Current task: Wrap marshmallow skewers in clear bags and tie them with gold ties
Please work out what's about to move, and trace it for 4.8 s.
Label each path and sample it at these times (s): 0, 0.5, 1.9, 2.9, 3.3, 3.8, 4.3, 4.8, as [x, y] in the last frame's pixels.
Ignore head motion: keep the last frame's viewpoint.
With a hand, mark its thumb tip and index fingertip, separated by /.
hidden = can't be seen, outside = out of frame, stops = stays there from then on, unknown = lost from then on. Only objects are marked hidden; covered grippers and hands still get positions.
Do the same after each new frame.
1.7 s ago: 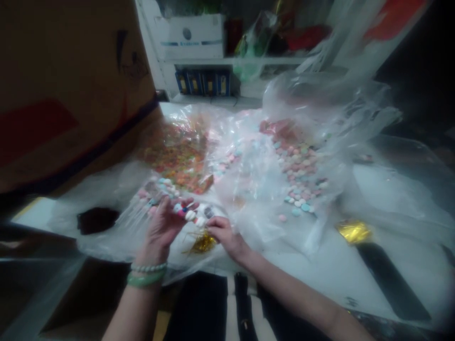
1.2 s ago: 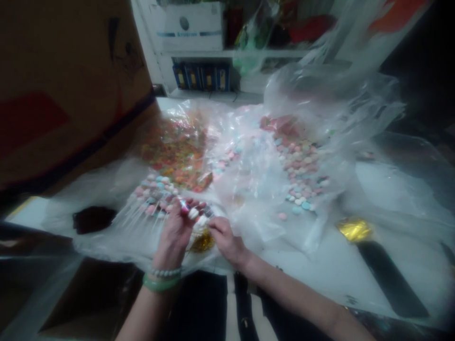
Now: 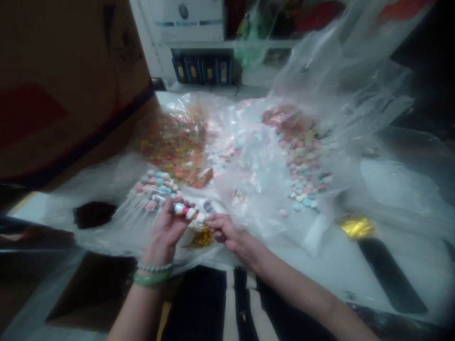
left hand: [176, 198]/[180, 198] [177, 202]/[183, 201] [176, 197]/[185, 207] [182, 198]/[182, 199] [182, 196]/[184, 201] [179, 195]/[185, 203] [182, 195]/[186, 201] [177, 190]/[183, 198]
right hand: [206, 226]/[209, 223] [207, 227]/[210, 225] [202, 235]/[205, 233] [206, 228]/[203, 234] [207, 226]/[208, 227] [207, 227]/[205, 231] [205, 225]/[207, 227] [198, 223]/[201, 224]

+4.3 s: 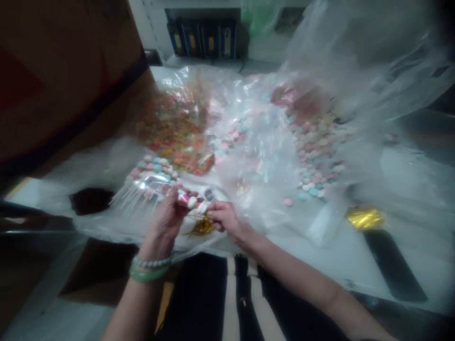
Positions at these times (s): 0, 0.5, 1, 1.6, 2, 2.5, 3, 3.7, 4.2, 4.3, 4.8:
marshmallow skewer: [196, 205] [192, 202] [192, 205] [187, 199] [186, 201] [187, 199] [186, 195] [185, 199] [184, 200] [184, 200] [179, 206]
clear printed candy bag: [174, 193] [171, 189] [171, 191] [166, 188] [166, 191] [170, 190] [166, 186] [166, 187] [168, 188] [168, 187] [165, 197]
left hand: [180, 183]/[185, 190] [175, 177]/[182, 186] [175, 180]/[184, 189] [165, 179]/[168, 181] [163, 183]/[170, 185] [172, 182]/[176, 187] [152, 175]/[170, 179] [171, 185]/[170, 183] [173, 185]/[176, 187] [173, 185]/[176, 185] [164, 182]/[164, 180]
right hand: [206, 215]/[208, 216] [198, 213]/[201, 213] [202, 217]/[205, 214] [197, 211]/[201, 208] [196, 211]/[198, 211] [197, 210]/[196, 213] [200, 204]/[194, 208] [197, 209]/[195, 208] [194, 209]/[189, 212] [193, 210]/[190, 213] [191, 214]/[191, 216]

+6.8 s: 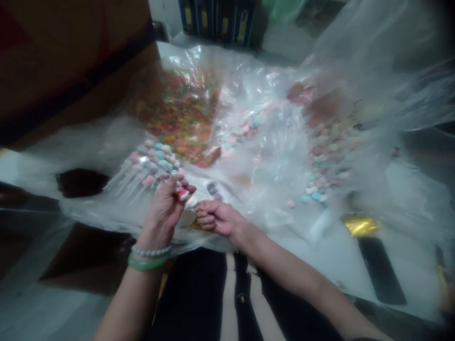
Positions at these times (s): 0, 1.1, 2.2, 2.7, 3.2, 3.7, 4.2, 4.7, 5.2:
left hand: [179, 173]/[177, 178] [171, 172]/[180, 177] [173, 170]/[179, 177] [179, 174]/[183, 183] [168, 171]/[175, 174] [169, 174]/[177, 179] [184, 175]/[187, 181] [173, 173]/[177, 174] [181, 176]/[187, 182]
right hand: [195, 213]/[201, 209] [196, 210]/[199, 209] [201, 211]/[199, 216] [198, 209]/[201, 208] [200, 208]/[201, 209] [201, 206]/[204, 207] [202, 205]/[198, 210] [203, 207]/[202, 212] [207, 206]/[206, 214]

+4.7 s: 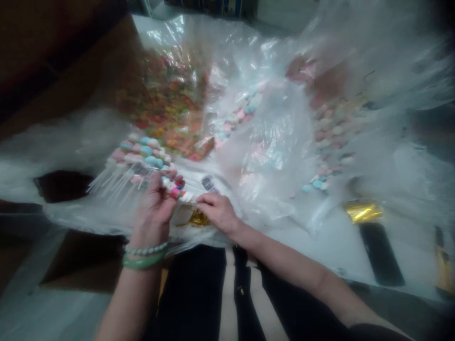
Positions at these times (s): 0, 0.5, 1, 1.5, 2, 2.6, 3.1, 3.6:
marshmallow skewer: [183, 196] [186, 194] [188, 192] [190, 189] [186, 193] [184, 184] [183, 186] [197, 196]
clear printed candy bag: [166, 188] [171, 184] [177, 185] [180, 182] [175, 186] [179, 180] [181, 184] [197, 195]
left hand: [160, 171]/[165, 172] [169, 174]/[176, 179] [177, 175]/[184, 182] [184, 177]/[190, 182] [175, 175]/[178, 179] [186, 175]/[187, 182] [202, 188]/[197, 195] [197, 186]/[200, 186]
right hand: [196, 205]/[196, 211] [201, 204]/[201, 212] [200, 202]/[198, 208] [202, 200]/[199, 203] [198, 204]/[199, 208] [197, 198]/[197, 206] [200, 202]/[195, 209] [199, 199]/[197, 191]

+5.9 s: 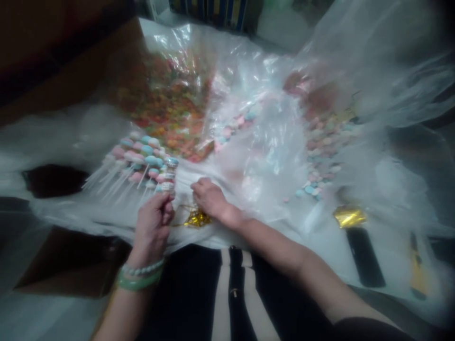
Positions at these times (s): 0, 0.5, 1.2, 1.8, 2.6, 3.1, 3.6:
marshmallow skewer: [169, 182] [161, 186] [166, 182] [190, 184] [200, 186] [206, 182] [208, 180]
clear printed candy bag: [170, 177] [161, 181] [166, 177] [190, 179] [202, 183] [208, 178] [210, 176]
left hand: [170, 194]/[168, 199] [164, 196]/[165, 200] [171, 195]/[172, 200] [199, 195]/[195, 200] [197, 199]/[190, 207] [203, 197]/[198, 203] [202, 193]/[194, 204]
right hand: [195, 192]/[192, 194] [189, 190]/[186, 193] [193, 189]/[193, 189] [198, 192]/[194, 196] [199, 210]/[198, 205] [203, 200]/[190, 197] [197, 200]/[199, 188]

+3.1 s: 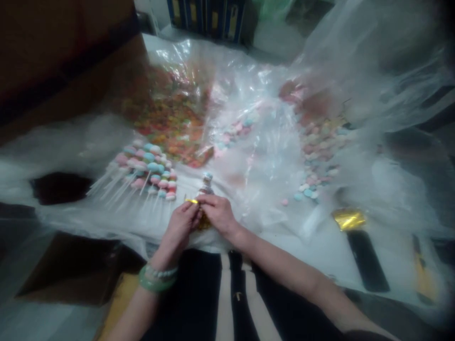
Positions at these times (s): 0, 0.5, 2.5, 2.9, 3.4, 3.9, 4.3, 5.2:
stack of clear printed bags: [207, 200] [207, 200] [207, 200] [206, 204] [201, 207] [218, 194] [213, 196] [218, 196]
left hand: [202, 203]/[197, 209] [201, 199]/[193, 210] [126, 251]/[120, 239] [185, 247]/[197, 236] [191, 240]/[199, 237] [191, 245]/[200, 240] [187, 242]/[199, 237] [205, 211]/[204, 195]
right hand: [202, 206]/[190, 203] [196, 206]/[198, 195] [218, 211]/[213, 208] [215, 208]/[210, 204] [207, 209]/[206, 210] [220, 193]/[220, 193] [221, 194]/[217, 198] [219, 192]/[221, 193]

